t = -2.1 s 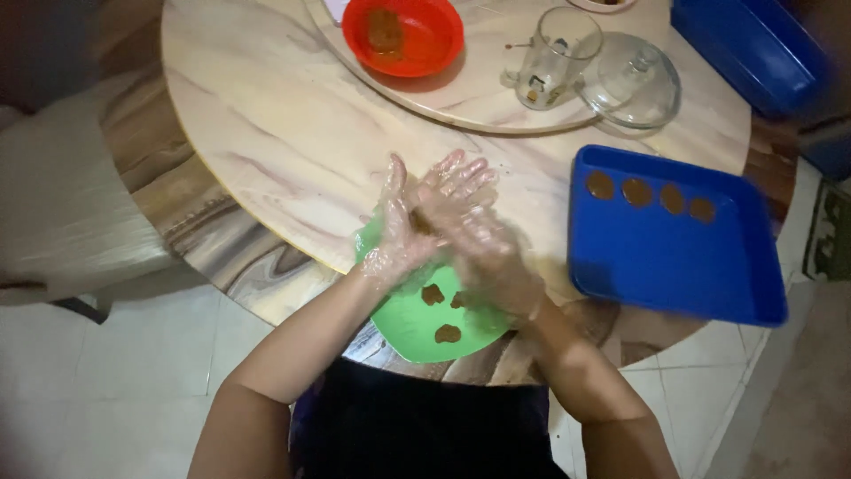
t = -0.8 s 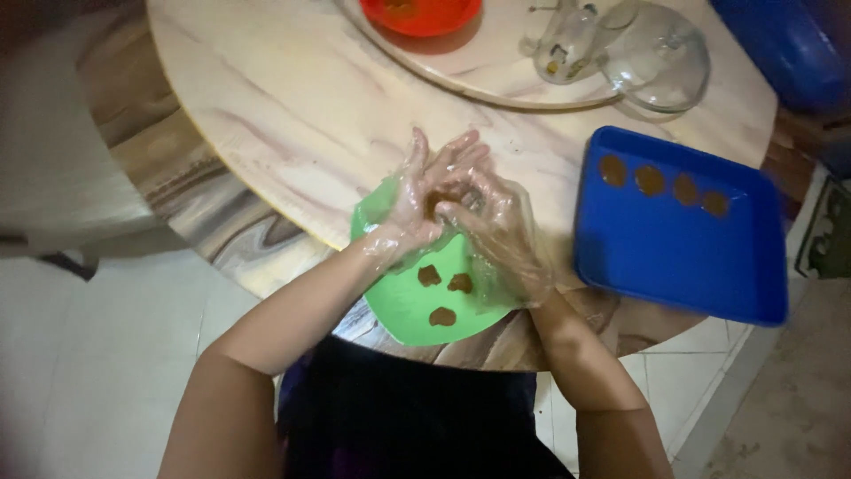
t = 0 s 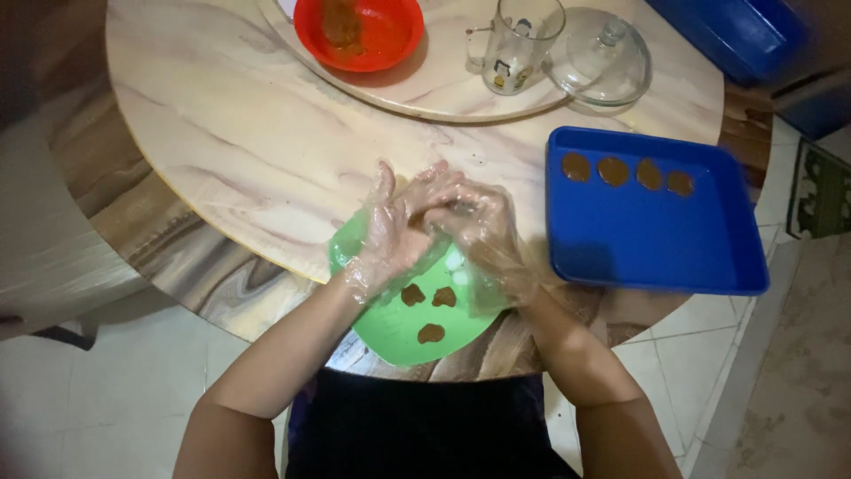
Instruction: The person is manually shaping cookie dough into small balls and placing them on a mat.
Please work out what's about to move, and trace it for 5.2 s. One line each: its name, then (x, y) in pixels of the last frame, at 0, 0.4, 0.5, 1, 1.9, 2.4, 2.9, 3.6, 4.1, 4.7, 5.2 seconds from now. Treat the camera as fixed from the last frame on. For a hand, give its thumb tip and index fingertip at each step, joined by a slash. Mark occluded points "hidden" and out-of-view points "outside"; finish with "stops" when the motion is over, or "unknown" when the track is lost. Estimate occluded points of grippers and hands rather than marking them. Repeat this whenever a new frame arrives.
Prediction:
brown cookie dough piece: (419, 220) (396, 209) (398, 216) (406, 216) (422, 242) (431, 220) (434, 207) (439, 180) (426, 168) (432, 180) (438, 184)
left hand: (380, 161)/(447, 168) (363, 154)/(431, 154) (358, 157)/(432, 151) (375, 165)/(443, 150) (380, 167)/(440, 174) (380, 167)/(444, 168) (383, 162)/(444, 176) (428, 168)/(426, 163) (426, 176)/(409, 148) (417, 170)/(418, 160) (427, 178)/(433, 175)
right hand: (411, 219)/(420, 213) (411, 229)/(412, 225) (409, 231)/(408, 217) (403, 237)/(397, 205) (408, 241)/(408, 230) (423, 218)/(424, 199) (429, 194)/(428, 187) (441, 196)/(452, 158) (432, 193)/(445, 177) (439, 182)/(447, 173) (444, 184)/(449, 171)

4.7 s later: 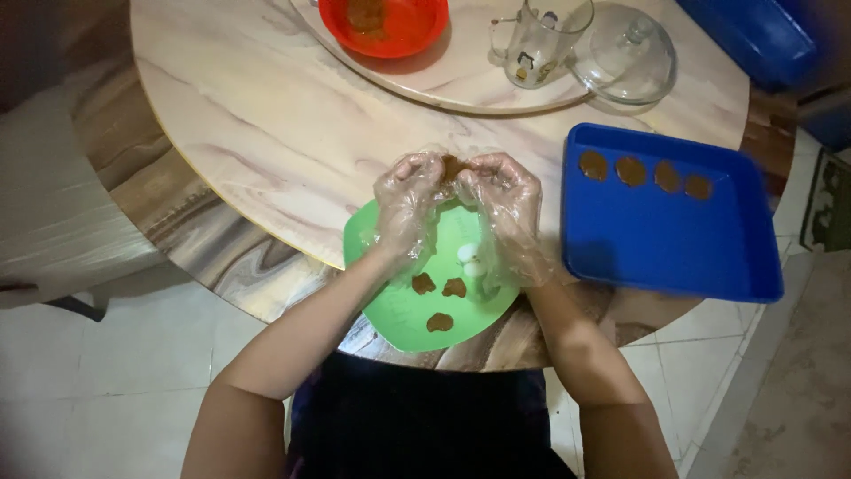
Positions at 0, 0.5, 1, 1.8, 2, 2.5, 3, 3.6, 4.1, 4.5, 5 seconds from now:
brown cookie dough piece: (451, 168) (458, 172) (458, 175) (446, 156) (453, 157) (451, 163) (452, 158) (454, 161) (463, 177) (469, 179) (488, 171)
left hand: (436, 156)/(437, 147) (446, 165)/(452, 163) (454, 173)/(454, 184) (439, 161)/(431, 136) (442, 165)/(438, 135) (441, 165)/(444, 149) (454, 171)/(442, 163) (448, 186)/(431, 176) (480, 187)/(472, 162) (479, 196)/(446, 153) (466, 171)/(462, 158)
right hand: (459, 170)/(466, 161) (463, 172)/(470, 159) (455, 176)/(466, 165) (467, 163)/(469, 155) (462, 168)/(469, 159) (454, 174)/(464, 163) (450, 171)/(460, 167) (509, 148)/(492, 152) (473, 164)/(467, 153) (457, 185)/(467, 171) (477, 169)/(481, 151)

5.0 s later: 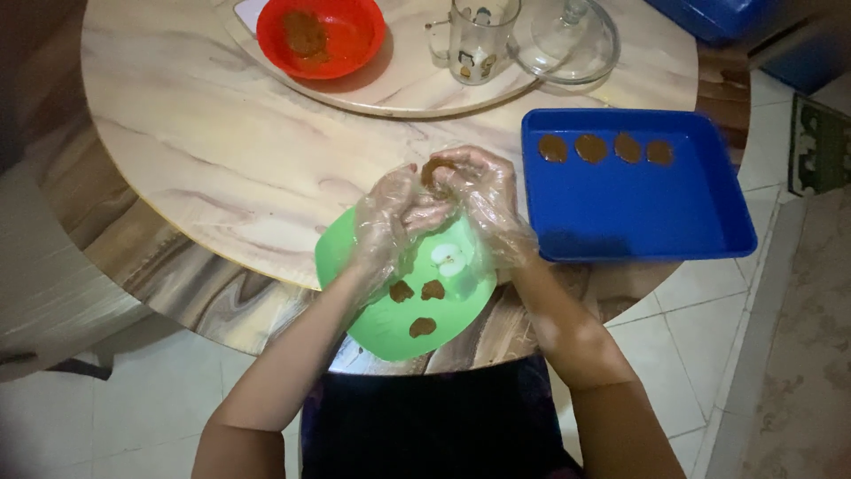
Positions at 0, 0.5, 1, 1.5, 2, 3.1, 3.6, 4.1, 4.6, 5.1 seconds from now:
brown cookie dough piece: (436, 174) (400, 193) (364, 211) (380, 201) (407, 205) (574, 169) (561, 186) stops
left hand: (416, 177)/(415, 165) (338, 168)/(404, 147) (300, 161)/(373, 134) (295, 170)/(367, 129) (328, 168)/(402, 141) (327, 158)/(394, 136) (324, 158)/(390, 135) (320, 159)/(385, 137) (314, 159)/(378, 135) (228, 158)/(279, 130)
right hand: (425, 174)/(426, 156) (374, 230)/(370, 210) (359, 275)/(346, 192) (388, 205)/(388, 190) (396, 211)/(397, 185) (581, 158)/(576, 148) (574, 173)/(570, 172) (569, 188)/(578, 172) (566, 184)/(571, 180) (386, 270)/(365, 245)

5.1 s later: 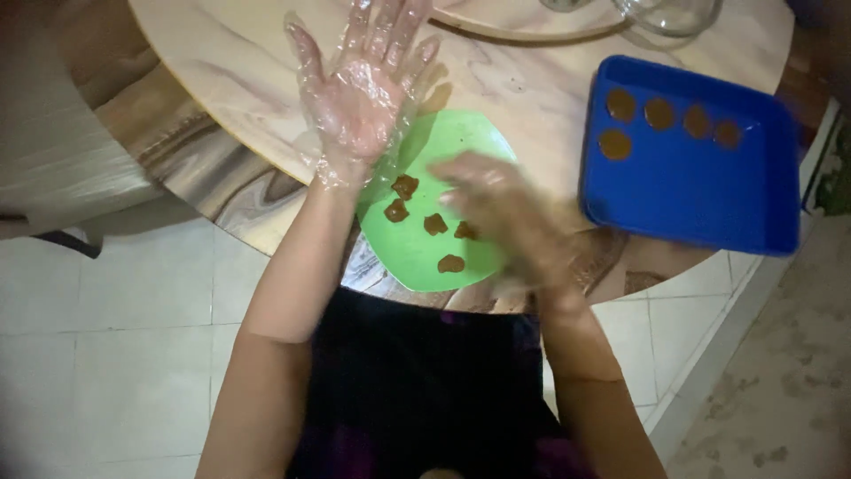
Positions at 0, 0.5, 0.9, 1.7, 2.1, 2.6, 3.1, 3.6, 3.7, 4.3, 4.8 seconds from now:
brown cookie dough piece: (406, 186) (417, 172) (480, 118) (437, 148) (437, 150) (438, 153) (438, 154) (438, 155) (439, 156) (440, 152) (438, 135)
left hand: (294, 27)/(365, 0) (295, 28)/outside (391, 50)/(455, 41) (396, 67)/(459, 76) (404, 64)/(467, 74) (401, 73)/(463, 82) (403, 70)/(466, 76) (401, 72)/(460, 84) (404, 74)/(463, 86) (407, 78)/(467, 86) (409, 66)/(475, 84)
right hand: (444, 195)/(423, 165) (422, 178)/(402, 163) (457, 127)/(455, 109) (430, 142)/(415, 125) (440, 144)/(438, 129) (430, 165)/(413, 147) (430, 161)/(416, 134) (419, 166)/(408, 144) (420, 168)/(414, 147) (427, 138)/(428, 132) (435, 140)/(427, 111)

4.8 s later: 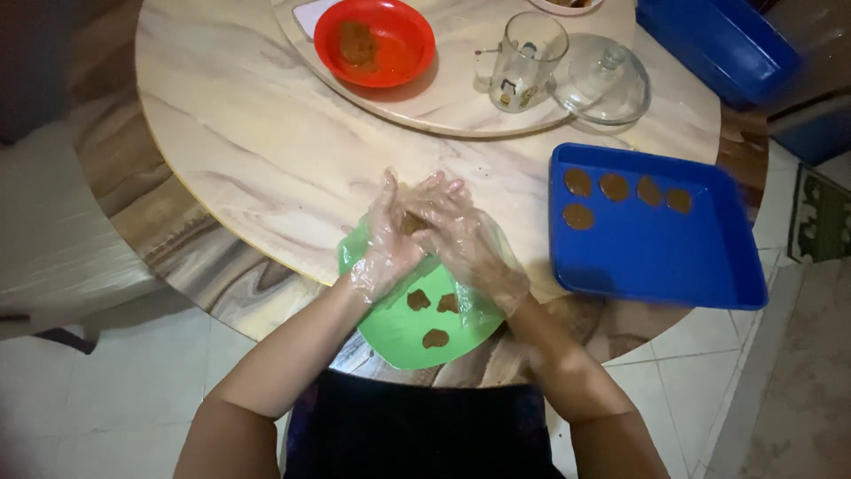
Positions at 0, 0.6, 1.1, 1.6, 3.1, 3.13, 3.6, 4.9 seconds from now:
brown cookie dough piece: (415, 224) (432, 214) (433, 210) (435, 206) (441, 189) (443, 191) (444, 195) (468, 210)
left hand: (387, 168)/(446, 178) (390, 176)/(447, 182) (391, 175)/(447, 178) (393, 174)/(451, 178) (445, 197)/(442, 187) (445, 194)/(443, 184) (447, 201)/(440, 194) (462, 216)/(446, 188)
right hand: (411, 229)/(404, 205) (427, 220)/(425, 202) (432, 201)/(424, 196) (431, 208)/(435, 190) (445, 196)/(453, 172) (445, 196)/(453, 174) (449, 194)/(451, 178) (459, 192)/(462, 182)

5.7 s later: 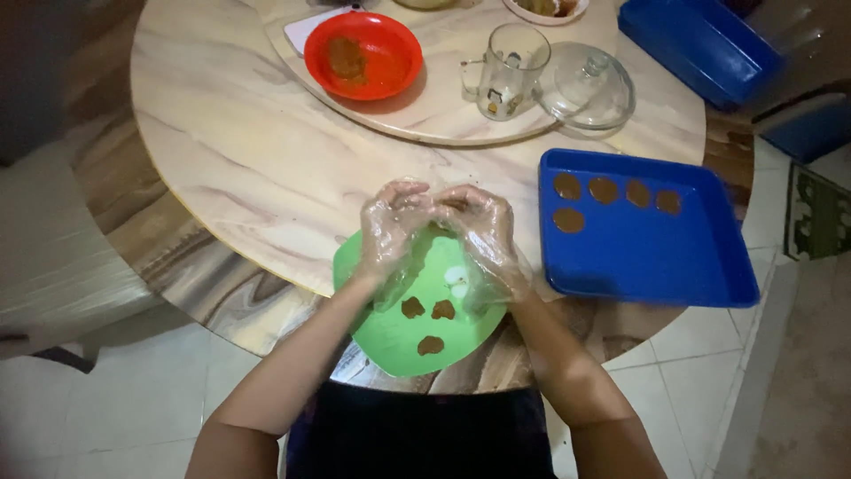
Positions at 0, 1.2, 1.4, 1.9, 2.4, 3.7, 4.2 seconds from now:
brown cookie dough piece: (451, 205) (443, 209) (435, 216) (447, 217) (445, 230) (450, 210) (448, 226)

